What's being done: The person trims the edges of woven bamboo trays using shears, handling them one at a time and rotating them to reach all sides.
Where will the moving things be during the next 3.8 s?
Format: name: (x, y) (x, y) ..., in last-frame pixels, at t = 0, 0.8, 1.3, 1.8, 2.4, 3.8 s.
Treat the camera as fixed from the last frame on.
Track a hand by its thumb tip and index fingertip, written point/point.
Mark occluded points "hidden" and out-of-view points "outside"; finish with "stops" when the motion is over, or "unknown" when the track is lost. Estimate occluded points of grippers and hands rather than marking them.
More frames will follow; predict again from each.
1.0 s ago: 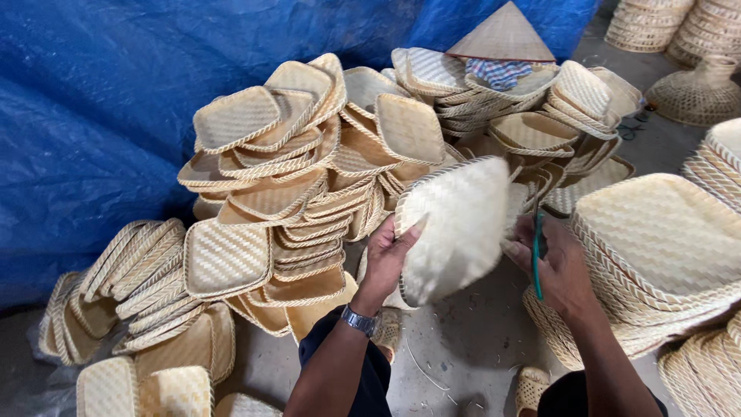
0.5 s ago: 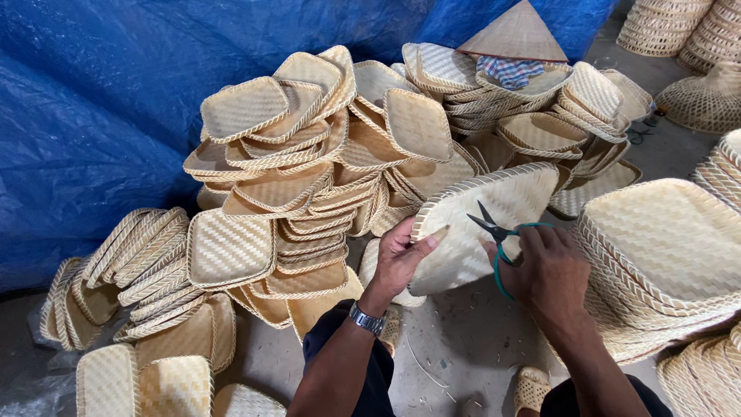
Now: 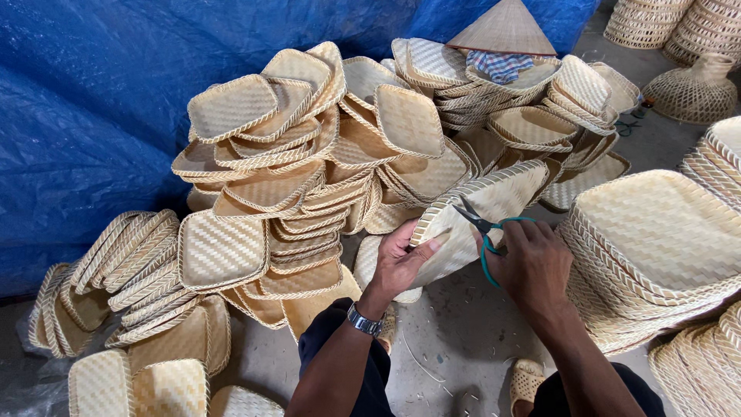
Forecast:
green-handled shears: (486, 229) (587, 226) (592, 214) (597, 219) (598, 221) outside
square woven bamboo tray: (475, 222) (447, 199) (459, 190) (477, 176) (492, 173) (673, 222)
left hand: (438, 243)/(439, 222) (374, 200)/(375, 184) (363, 198)/(375, 178) (415, 232)/(424, 209) (436, 252)/(448, 228) (444, 267)/(450, 235)
right hand: (478, 235)/(505, 235) (562, 219)/(576, 219) (563, 212)/(563, 217) (575, 211)/(569, 214) (582, 208)/(568, 223) outside

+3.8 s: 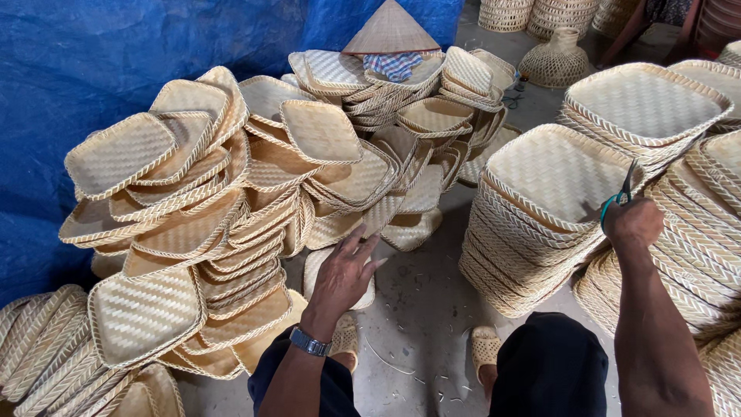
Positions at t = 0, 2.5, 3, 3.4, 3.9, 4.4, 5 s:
green-handled shears: (621, 197) hidden (489, 174) (508, 186) (492, 212) (486, 207) (484, 201)
square woven bamboo tray: (560, 174) hidden (585, 175) stops
square woven bamboo tray: hidden (69, 404) (358, 170) (416, 177) (417, 258) (373, 172) (368, 160)
left hand: (378, 264)/(376, 232) (187, 391)/(178, 392) (334, 268)/(345, 236) (388, 263)/(393, 231) (361, 208)/(364, 196) (299, 204)/(302, 191) (298, 207)/(302, 205)
right hand: (616, 204)/(628, 211) (427, 260)/(438, 267) (477, 176)/(459, 188) (484, 195)/(487, 190) (480, 213)/(486, 204) (468, 208)/(461, 206) (462, 205)/(455, 203)

